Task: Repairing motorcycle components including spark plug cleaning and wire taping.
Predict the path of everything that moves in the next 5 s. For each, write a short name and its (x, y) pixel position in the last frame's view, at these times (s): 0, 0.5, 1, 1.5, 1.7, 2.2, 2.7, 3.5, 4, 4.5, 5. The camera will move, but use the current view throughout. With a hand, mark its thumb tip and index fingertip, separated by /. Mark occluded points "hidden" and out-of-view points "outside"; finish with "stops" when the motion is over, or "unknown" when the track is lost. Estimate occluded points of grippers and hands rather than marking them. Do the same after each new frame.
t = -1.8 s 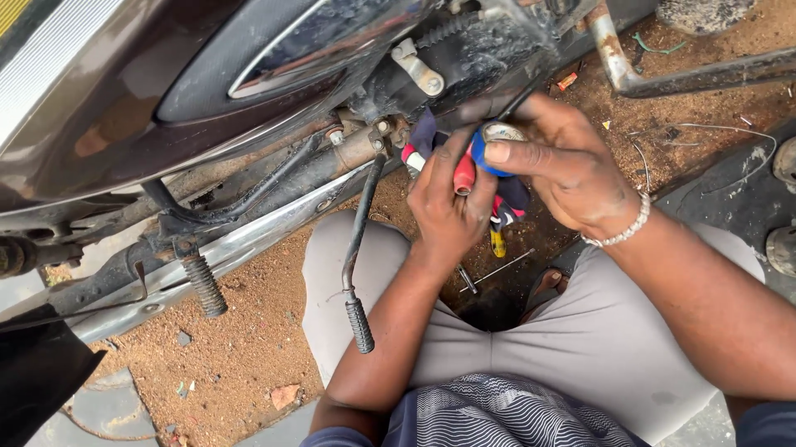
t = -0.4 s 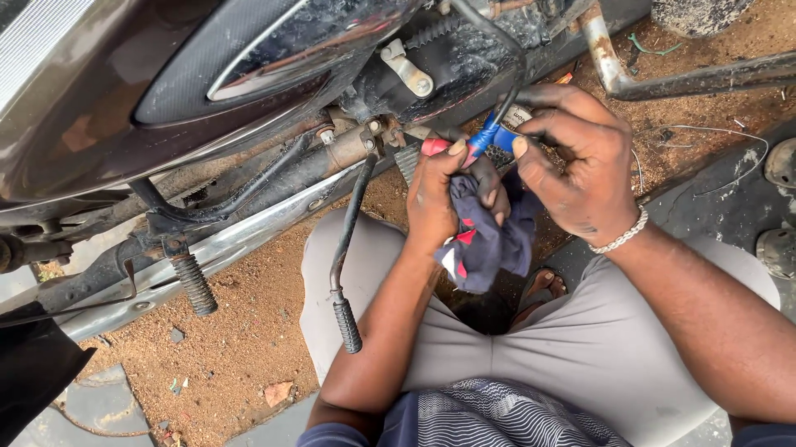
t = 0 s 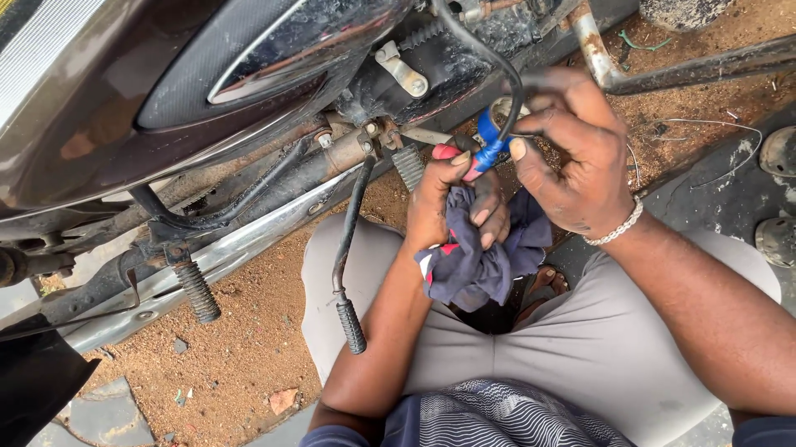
blue electrical tape roll: (500, 124) (464, 117) (478, 138) (492, 135) (492, 127) (492, 134) (479, 112) (519, 133) (509, 111) (507, 120) (531, 142)
black spark plug cable with red cap: (494, 147) (493, 123) (448, 148) (458, 137) (475, 144) (520, 140) (462, 137) (494, 135) (475, 89) (469, 121) (499, 138)
navy rag with red and white patches: (483, 255) (492, 228) (486, 193) (486, 217) (492, 230) (519, 242) (492, 189) (513, 229) (502, 204) (469, 207) (484, 217)
left hand: (455, 155)/(473, 194) (464, 150)/(467, 128) (460, 146)/(439, 135) (435, 146)/(446, 133) (445, 149)/(468, 155) (487, 153)/(504, 143) (469, 145)/(453, 124) (464, 151)/(484, 147) (478, 139)/(472, 105) (464, 140)/(459, 122) (484, 158)/(478, 141)
right hand: (515, 147)/(516, 127) (530, 95)/(525, 74) (501, 151)/(498, 152) (507, 150)/(514, 146) (516, 132)/(509, 120) (524, 102)/(485, 99) (523, 124)/(537, 96) (524, 150)/(546, 155) (491, 133)/(504, 85) (495, 143)/(490, 98) (501, 167)/(504, 124)

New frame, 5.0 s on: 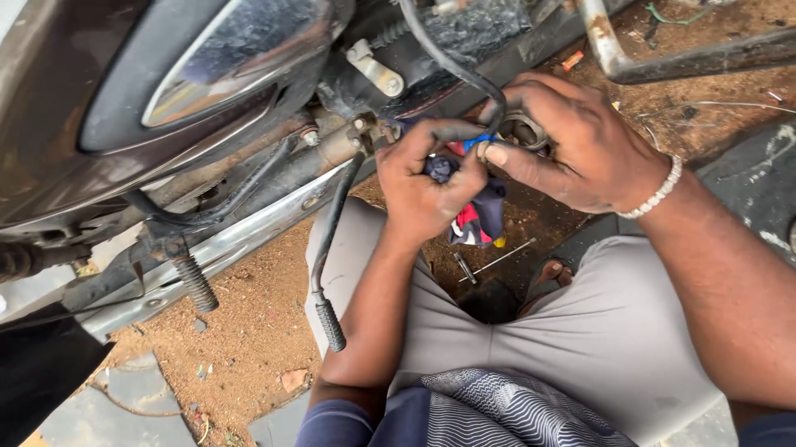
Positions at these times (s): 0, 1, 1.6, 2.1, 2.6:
blue electrical tape roll: (522, 133) (547, 122) (530, 98) (520, 84) (545, 118)
black spark plug cable with red cap: (490, 129) (511, 123) (492, 215) (408, 128) (456, 142)
navy rag with red and white patches: (475, 214) (492, 223) (525, 268) (473, 192) (463, 223)
left hand: (474, 150)/(468, 133) (503, 153)/(497, 141) (491, 186)/(464, 186) (439, 127)/(441, 98) (451, 151)/(456, 122)
right hand: (490, 162)/(494, 114) (515, 154)/(525, 101) outside/(594, 8) (485, 101)/(496, 79) (510, 170)/(484, 108)

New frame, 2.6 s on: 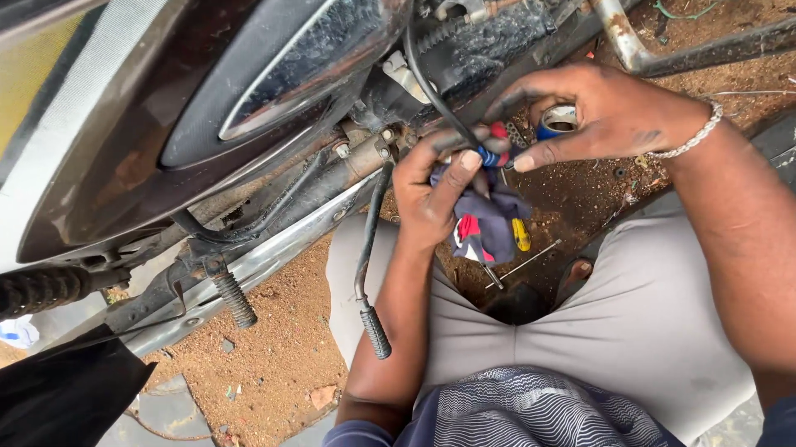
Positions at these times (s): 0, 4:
navy rag with red and white patches: (488, 223) (496, 201)

